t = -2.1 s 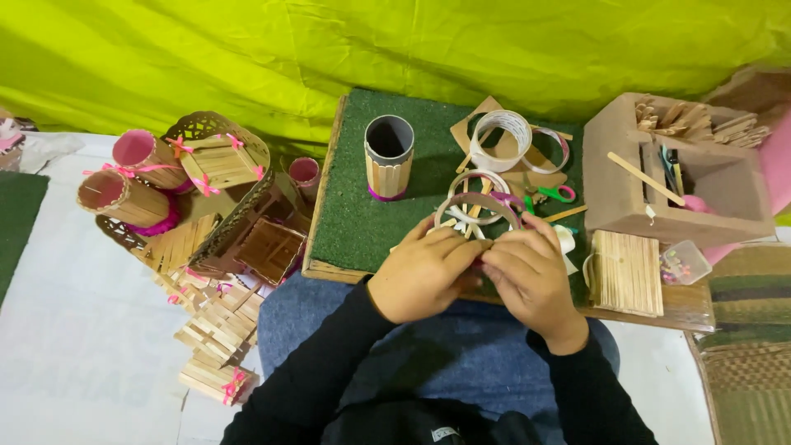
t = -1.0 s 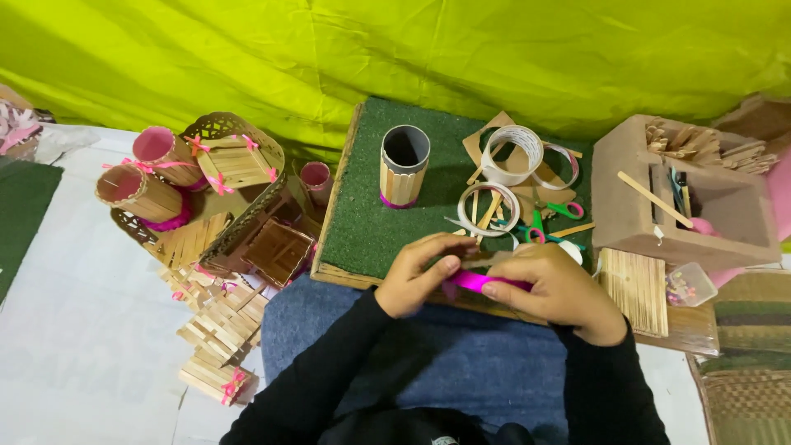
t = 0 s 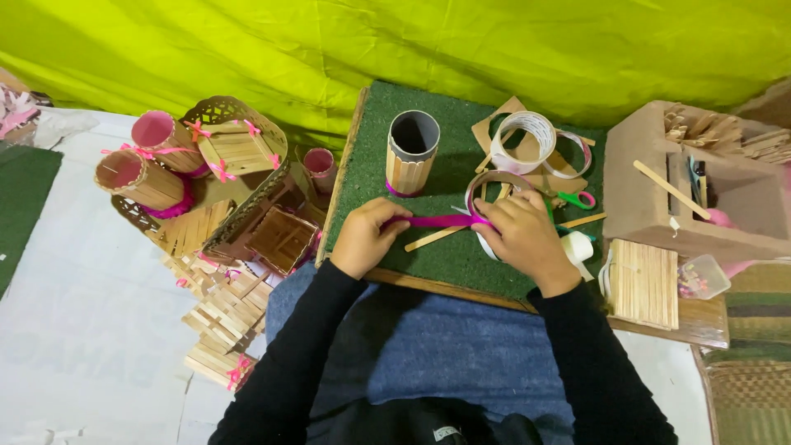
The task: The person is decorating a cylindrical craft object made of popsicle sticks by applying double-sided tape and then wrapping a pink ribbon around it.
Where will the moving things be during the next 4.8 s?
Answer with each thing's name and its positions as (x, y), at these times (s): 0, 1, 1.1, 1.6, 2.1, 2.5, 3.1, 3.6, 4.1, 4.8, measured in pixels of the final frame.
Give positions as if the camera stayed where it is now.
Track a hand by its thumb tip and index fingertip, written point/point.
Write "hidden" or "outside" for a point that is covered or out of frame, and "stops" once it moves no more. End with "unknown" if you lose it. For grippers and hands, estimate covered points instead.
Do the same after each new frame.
magenta ribbon roll with brown core: (502, 201) (501, 208) (501, 208) (501, 208) (499, 207) (511, 209) (535, 213) (562, 219) stops
thin white tape roll with pink inside: (569, 155) (569, 155) (569, 155) (579, 167) (577, 180) (577, 180) (577, 180) (590, 158) (524, 205) (478, 222)
left hand: (407, 226)/(409, 219) (401, 217)/(398, 201) (401, 212)/(401, 198) (423, 193)/(395, 150) (417, 197)/(381, 153) (397, 207)/(361, 165) (404, 211)/(374, 169) (431, 220)/(416, 188) (524, 246)/(505, 191) (492, 256)/(498, 230)
right hand: (473, 221)/(475, 203) (580, 194)/(580, 189) (566, 184)/(563, 175) (576, 189)/(578, 185) (485, 220)/(492, 198) (517, 217)/(521, 213) (505, 214)/(508, 207) (592, 179)/(591, 176) (552, 233)/(537, 226) (503, 237)/(502, 234)

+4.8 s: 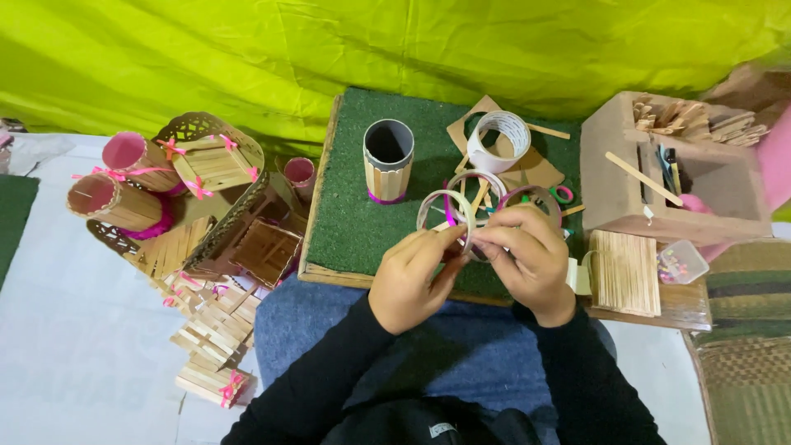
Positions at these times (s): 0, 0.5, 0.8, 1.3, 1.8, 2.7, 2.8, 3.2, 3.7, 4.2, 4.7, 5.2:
popsicle stick cylinder with grey core: (388, 162) (388, 162) (388, 162) (388, 162) (388, 162) (388, 162) (388, 162) (388, 162) (388, 162) (394, 159) (396, 200) (404, 219)
magenta ribbon roll with brown core: (531, 208) (531, 208) (531, 208) (531, 208) (531, 208) (495, 225) (494, 226) (475, 234) stops
thin white tape roll with pink inside: (446, 220) (443, 219) (466, 221) (655, 152) (656, 159) (672, 178) stops
white double-sided tape roll: hidden hidden hidden hidden hidden (531, 177) (540, 174) (507, 207) (471, 206) (490, 191) (471, 195) (469, 185)
left hand: (466, 252)/(468, 226) (454, 255)/(457, 243) (455, 262)/(471, 254) (442, 231)/(450, 209) (464, 218)/(465, 209) (488, 200)/(484, 156) (488, 199)/(482, 160) (481, 211)/(471, 189) (416, 218)/(413, 205) (416, 192)/(372, 142) (411, 207)/(382, 164) (417, 240)/(414, 199)
right hand: (475, 232)/(473, 230) (468, 247)/(502, 204) (470, 262)/(502, 214) (664, 176)/(658, 136) (645, 173)/(663, 132) (561, 175)/(558, 161) (578, 176)/(576, 161) (524, 229)/(531, 214) (467, 231)/(466, 219) (484, 218)/(485, 209) (473, 223)/(474, 212) (465, 216)/(469, 203)

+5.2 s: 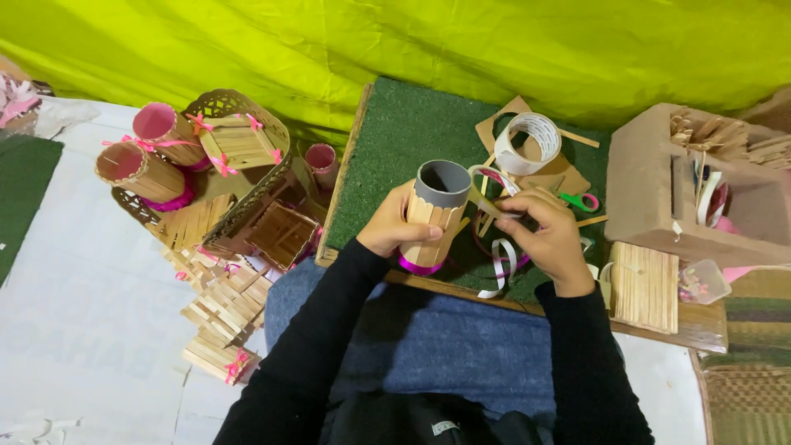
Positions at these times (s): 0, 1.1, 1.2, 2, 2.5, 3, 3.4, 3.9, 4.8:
popsicle stick cylinder with grey core: (434, 216) (440, 216) (441, 215) (440, 196) stops
white double-sided tape roll: (501, 188) (521, 191) (523, 187) (530, 194) (521, 193) stops
left hand: (444, 239)/(444, 198) (449, 240)/(453, 188) (451, 233)/(452, 189) (459, 203)/(438, 154) (463, 202)/(439, 154) (462, 196)/(439, 156) (460, 196)/(440, 157) stops
right hand: (493, 219)/(499, 205) (487, 184)/(487, 180) (496, 174)/(492, 174) (484, 190)/(492, 194) (470, 193)/(478, 196) (467, 190)/(475, 197) (467, 192)/(474, 196) (466, 191)/(475, 194) (466, 194)/(488, 170)

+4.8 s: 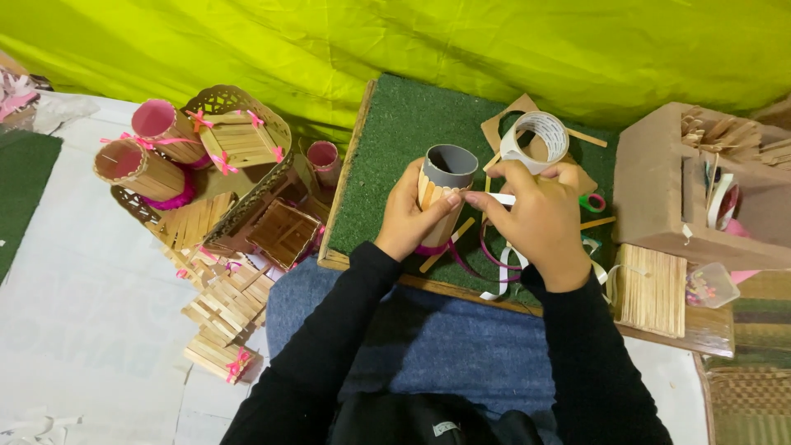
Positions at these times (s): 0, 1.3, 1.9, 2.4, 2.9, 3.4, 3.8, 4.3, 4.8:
popsicle stick cylinder with grey core: (444, 198) (432, 194) (433, 205) (430, 188) (428, 184) (432, 186) stops
white double-sided tape roll: (524, 194) (527, 186) (524, 185) (537, 203) (538, 209) (528, 197) (524, 191) stops
left hand: (461, 202)/(441, 162) (441, 185)/(430, 154) (430, 187)/(432, 171) (457, 206)/(420, 151) (457, 188)/(416, 147) (466, 211)/(423, 146) (461, 207)/(424, 147) (458, 205)/(423, 147) (454, 199)/(426, 148)
right hand: (471, 196)/(493, 172) (487, 177)/(492, 182) (475, 181)/(482, 182) (490, 190)/(499, 198) (492, 200)/(500, 208) (475, 192)/(485, 197) (471, 192)/(478, 197) stops

